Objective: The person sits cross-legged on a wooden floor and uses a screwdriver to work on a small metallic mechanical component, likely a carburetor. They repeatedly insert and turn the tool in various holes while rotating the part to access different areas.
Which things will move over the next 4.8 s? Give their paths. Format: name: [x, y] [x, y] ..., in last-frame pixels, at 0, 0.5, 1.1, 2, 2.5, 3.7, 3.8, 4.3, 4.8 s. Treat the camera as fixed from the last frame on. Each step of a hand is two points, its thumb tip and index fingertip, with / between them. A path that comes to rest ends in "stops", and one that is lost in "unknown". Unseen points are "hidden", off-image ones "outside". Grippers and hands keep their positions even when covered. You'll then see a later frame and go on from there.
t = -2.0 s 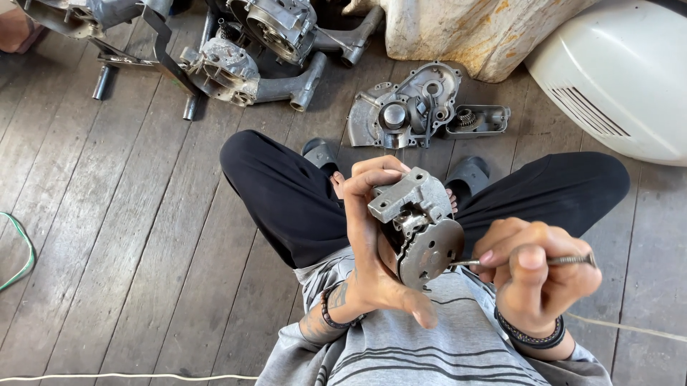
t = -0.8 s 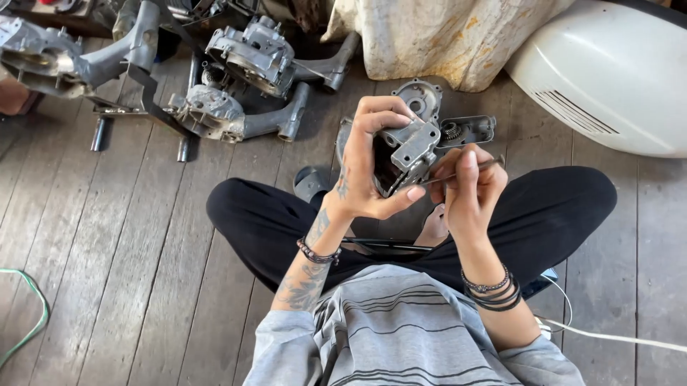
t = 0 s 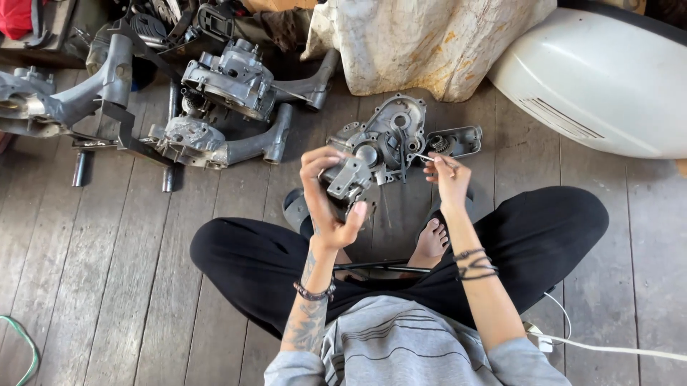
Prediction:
gray metal housing with round notched disc: [352, 184] [330, 192] [331, 189] [330, 188] [322, 191] [444, 240] [420, 237] [356, 259] [366, 273]
long steel nail: [435, 162] hidden hidden [419, 176] [426, 166] [550, 255] [557, 265] [443, 323] [461, 346]
left hand: [365, 203]/[338, 163] [332, 200]/[312, 172] [332, 194]/[311, 171] [332, 193]/[312, 170] [317, 196]/[301, 172] [436, 245]/[454, 207] [437, 254]/[416, 203] [357, 260]/[336, 224] [347, 280]/[360, 232]
right hand: [436, 159]/[430, 153] [435, 186]/[432, 183] [432, 170]/[428, 167] [414, 179]/[414, 173] [425, 165]/[419, 159] [607, 270]/[570, 256] [601, 277]/[579, 269] [470, 345]/[448, 321] [477, 377]/[464, 339]

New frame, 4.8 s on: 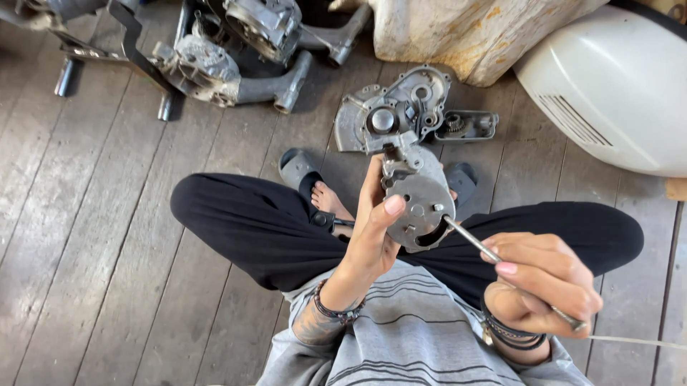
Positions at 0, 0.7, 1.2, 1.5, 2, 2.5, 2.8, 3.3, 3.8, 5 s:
gray metal housing with round notched disc: [414, 197] [419, 207] [428, 209] [433, 224] [451, 221] [459, 234] [470, 243] [461, 235] [459, 228] [450, 235]
long steel nail: [513, 271] [525, 301] [524, 296] [550, 279] [563, 327] [582, 301] [594, 316] [571, 351] [535, 316] [524, 319]
left hand: [401, 195]/[409, 160] [388, 202]/[431, 171] [385, 208]/[454, 173] [358, 221]/[461, 214] [370, 198]/[505, 234] [381, 223]/[449, 214] [395, 248]/[478, 208] [398, 256]/[470, 202] [404, 251]/[465, 195] [400, 273]/[480, 196]
right hand: [534, 296]/[511, 268] [550, 324]/[533, 298] [573, 347]/[548, 305] [617, 348]/[555, 278] outside/[594, 343] [662, 356]/[599, 312] [664, 361]/[597, 321] outside/[593, 369] [564, 369]/[552, 331] [546, 321]/[540, 330]

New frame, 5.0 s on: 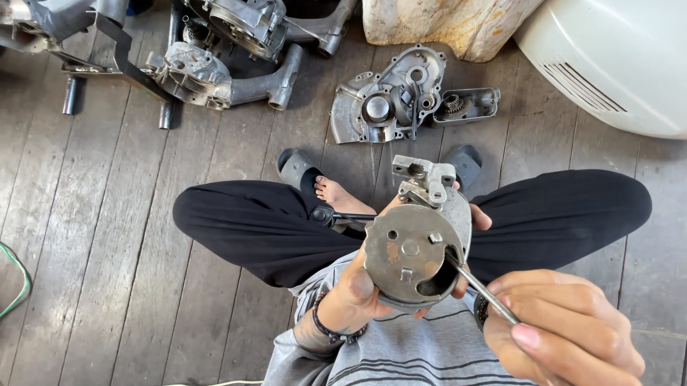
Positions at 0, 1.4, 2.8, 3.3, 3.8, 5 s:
gray metal housing with round notched disc: [419, 236] [422, 242] [432, 252] [429, 249] stops
long steel nail: [507, 316] [530, 332] [572, 339] [529, 335] [524, 329] [562, 281]
left hand: [356, 283]/[456, 189] [371, 277]/[461, 203] [376, 297]/[475, 203] [373, 278]/[467, 209] [375, 281]/[467, 211] [360, 271]/[480, 251]
right hand: [528, 318]/[525, 326] [518, 333]/[511, 312] [542, 341]/[539, 328] [515, 341]/[529, 329] [509, 328]/[525, 326] [623, 296]/[558, 276]

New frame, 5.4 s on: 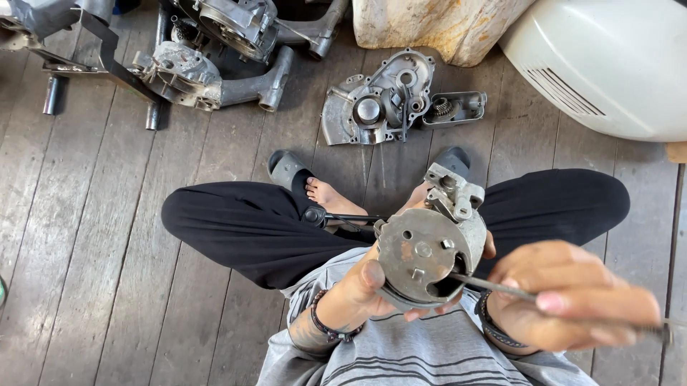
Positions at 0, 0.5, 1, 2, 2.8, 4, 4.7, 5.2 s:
gray metal housing with round notched disc: [432, 242] [429, 242] [433, 238] [443, 238] [425, 253] [426, 223] [417, 222] [421, 232]
long steel nail: [558, 305] [550, 327] [577, 296] [566, 260] [541, 334] [533, 301] [531, 288] [547, 296]
left hand: [372, 268]/[433, 186] [371, 282]/[468, 197] [376, 261]/[456, 193] [393, 266]/[437, 189] [382, 334]/[444, 203] [376, 240]/[476, 226] [375, 247]/[462, 214] [376, 265]/[447, 199]
right hand: [623, 337]/[573, 306] [582, 373]/[553, 315] [605, 310]/[553, 276] [605, 260]/[554, 264] [586, 365]/[551, 326] [506, 280]/[494, 269] [500, 275]/[498, 270] [558, 293]/[512, 281]

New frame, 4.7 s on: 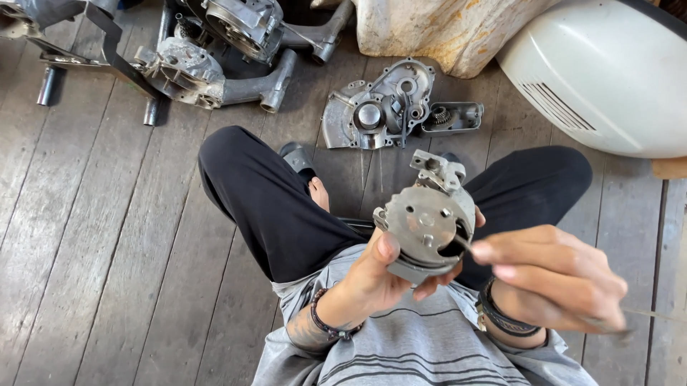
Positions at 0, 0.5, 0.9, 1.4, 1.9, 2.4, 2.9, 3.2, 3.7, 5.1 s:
gray metal housing with round notched disc: [428, 221] [432, 230] [437, 245] [437, 247] [440, 248] [436, 246] [435, 244] [431, 238] [438, 239] [430, 246]
long steel nail: [540, 286] [555, 294] [578, 314] [575, 289] [566, 271] [563, 259] [557, 256] [557, 275] [566, 290] [546, 247]
left hand: [389, 243]/[470, 216] [391, 260]/[455, 201] [381, 265]/[451, 185] [378, 263]/[443, 182] [380, 265]/[449, 182] [374, 270]/[436, 191] [378, 265]/[426, 187] [375, 263]/[433, 185] [395, 266]/[459, 183] [377, 277]/[443, 211]
right hand: [511, 273]/[507, 269] [567, 291]/[519, 281] [589, 309]/[543, 299] [592, 300]/[540, 288] [617, 282]/[541, 273] [596, 262]/[562, 264] [584, 259]/[557, 259] [596, 295]/[537, 268] [600, 308]/[547, 273] [569, 240]/[555, 254]

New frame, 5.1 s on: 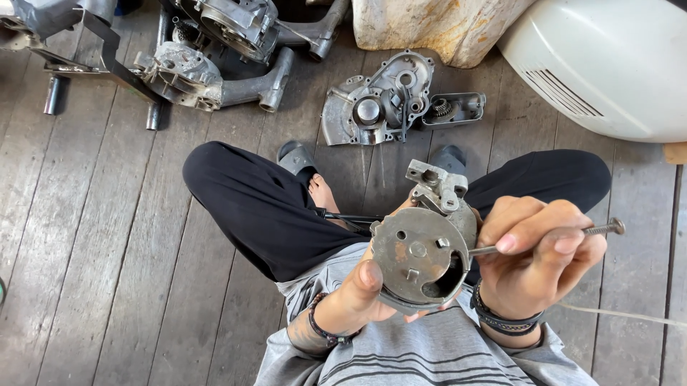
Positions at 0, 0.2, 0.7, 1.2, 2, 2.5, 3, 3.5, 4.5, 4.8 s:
gray metal housing with round notched disc: [424, 242] [427, 240] [435, 254] [445, 276] [433, 280] [435, 288] [433, 281] [432, 267] [404, 255] [402, 257]
long steel nail: [542, 240] [545, 241] [560, 248] [575, 240] [601, 275] [513, 338] [548, 310] [539, 303] [494, 324] [487, 294]
left hand: [369, 275]/[438, 206] [374, 267]/[429, 200] [385, 302]/[429, 189] [421, 356]/[458, 212] [391, 365]/[425, 184] [408, 382]/[452, 223] [413, 366]/[439, 213] [424, 341]/[431, 197] [371, 282]/[419, 195] [385, 282]/[403, 198]
right hand: [566, 233]/[552, 247] [573, 236]/[551, 242] [607, 245]/[532, 257] [613, 237]/[573, 253] [681, 276]/[596, 275] [499, 328]/[503, 331] [541, 312]/[490, 308] [550, 308]/[484, 297] [471, 319]/[456, 294] [475, 300]/[450, 279]

